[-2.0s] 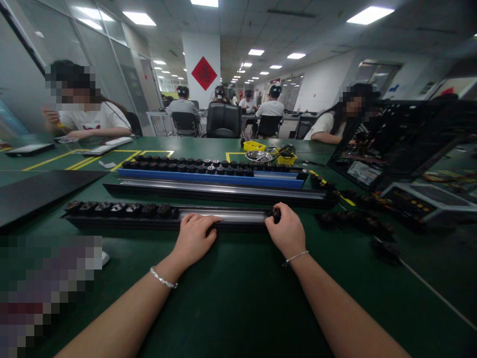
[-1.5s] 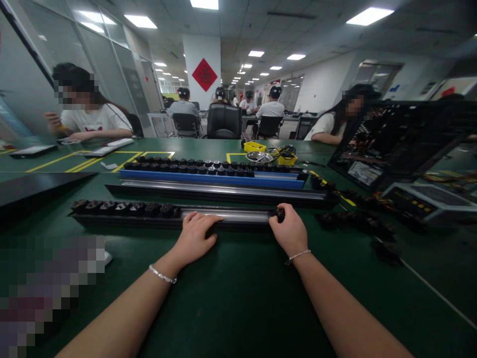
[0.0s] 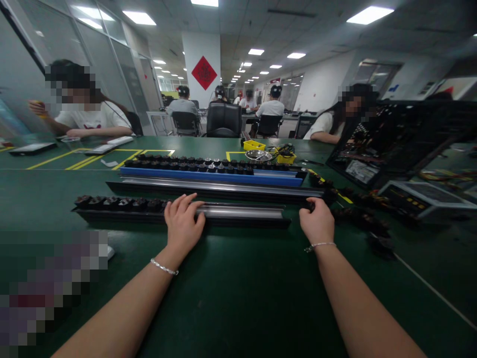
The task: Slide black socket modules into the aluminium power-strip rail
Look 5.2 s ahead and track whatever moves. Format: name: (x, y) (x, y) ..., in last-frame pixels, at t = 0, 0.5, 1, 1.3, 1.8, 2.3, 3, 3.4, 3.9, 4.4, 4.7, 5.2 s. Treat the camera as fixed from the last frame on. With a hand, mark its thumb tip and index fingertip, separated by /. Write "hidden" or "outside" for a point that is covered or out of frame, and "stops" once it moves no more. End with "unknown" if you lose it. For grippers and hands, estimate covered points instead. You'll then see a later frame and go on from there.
black socket module: (311, 207) (360, 230) hidden hidden hidden hidden hidden hidden hidden hidden hidden hidden
black socket module: (180, 207) (183, 207) (184, 206) (183, 206) (183, 207) (182, 204) (187, 205) (191, 205) (197, 207) (196, 207) (199, 208) (205, 207)
left hand: (201, 212)/(203, 204) (189, 208)/(184, 198) (188, 209)/(182, 198) (186, 208)/(180, 197) (187, 208)/(183, 199) (185, 207)/(177, 195) (191, 207)/(185, 197) (195, 207)/(188, 198) (201, 207)/(195, 200) (202, 209)/(193, 203) (202, 209)/(196, 204) (204, 210)/(202, 205)
right hand: (308, 210)/(308, 200) (356, 232)/(351, 224) (355, 219)/(355, 212) (341, 215)/(340, 203) (333, 214)/(329, 211) (267, 214)/(267, 203) unknown

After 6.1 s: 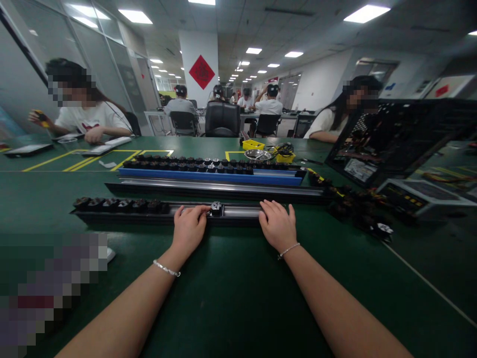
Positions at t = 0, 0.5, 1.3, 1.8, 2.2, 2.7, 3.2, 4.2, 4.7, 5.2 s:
black socket module: (216, 209) (217, 209) (221, 209) (222, 209) (221, 209) (223, 209) (223, 209) (224, 209) stops

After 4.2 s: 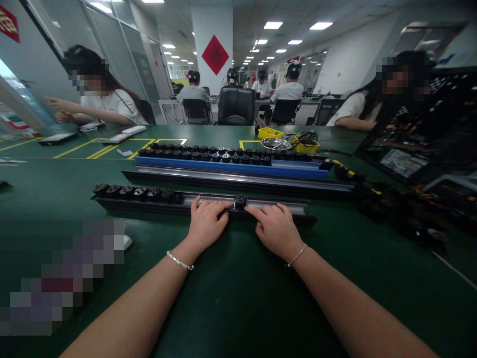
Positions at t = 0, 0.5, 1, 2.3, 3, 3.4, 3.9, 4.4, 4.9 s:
black socket module: (240, 202) (242, 203) (244, 203) (246, 203) (248, 203) (248, 203) (250, 204) (253, 203) (254, 203)
right hand: (260, 222)/(246, 209) (260, 221)/(247, 209) (261, 220)/(248, 209) (263, 219)/(250, 210) (264, 219)/(252, 211) (264, 219)/(253, 211) (264, 219)/(255, 212) (265, 219)/(258, 214) (267, 219)/(260, 213)

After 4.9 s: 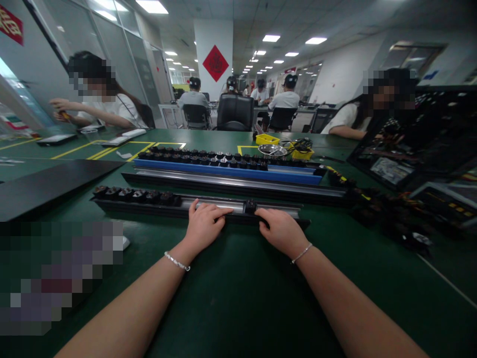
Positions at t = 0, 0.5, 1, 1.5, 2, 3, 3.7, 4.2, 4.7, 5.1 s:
black socket module: (250, 207) (252, 207) (253, 207) (254, 207) (257, 207) (261, 208) (265, 208) (266, 209) stops
right hand: (262, 222)/(256, 217) (264, 222)/(256, 216) (266, 222)/(258, 215) (268, 222)/(259, 215) (271, 223)/(261, 215) (273, 222)/(265, 216) (276, 223)/(270, 220) (276, 223)/(272, 220) stops

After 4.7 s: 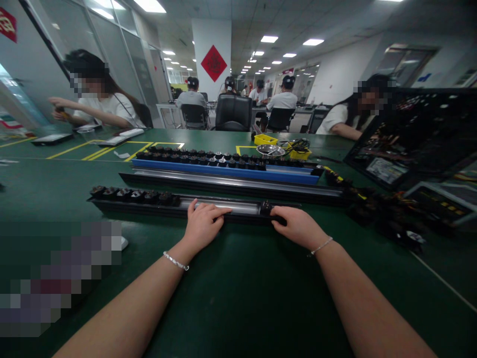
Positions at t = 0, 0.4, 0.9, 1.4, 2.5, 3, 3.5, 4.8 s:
black socket module: (265, 208) (267, 208) (270, 209) (271, 209) (277, 208) (283, 209) (286, 209) (290, 208)
right hand: (275, 222)/(271, 220) (276, 222)/(273, 220) (276, 222)/(277, 222) (277, 222)/(278, 222) (271, 210)/(275, 204) (275, 210)/(278, 204) (278, 211)/(280, 204) (283, 211)/(285, 206)

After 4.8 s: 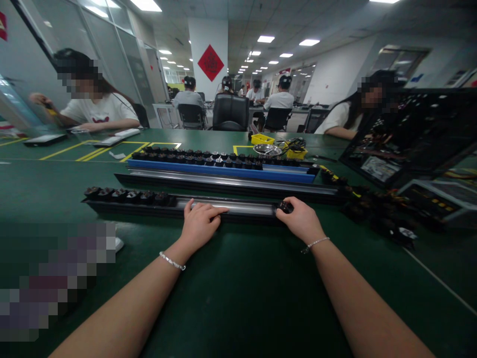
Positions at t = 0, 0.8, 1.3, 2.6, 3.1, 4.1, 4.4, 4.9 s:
black socket module: (286, 207) (290, 207) (292, 207) (297, 207) (297, 207) (304, 207) (307, 207) hidden
right hand: (279, 210)/(281, 205) (283, 210)/(285, 206) (285, 210)/(288, 205) (288, 211)/(292, 206) (290, 211)/(294, 207) (297, 211)/(302, 207) (300, 211)/(304, 207) unknown

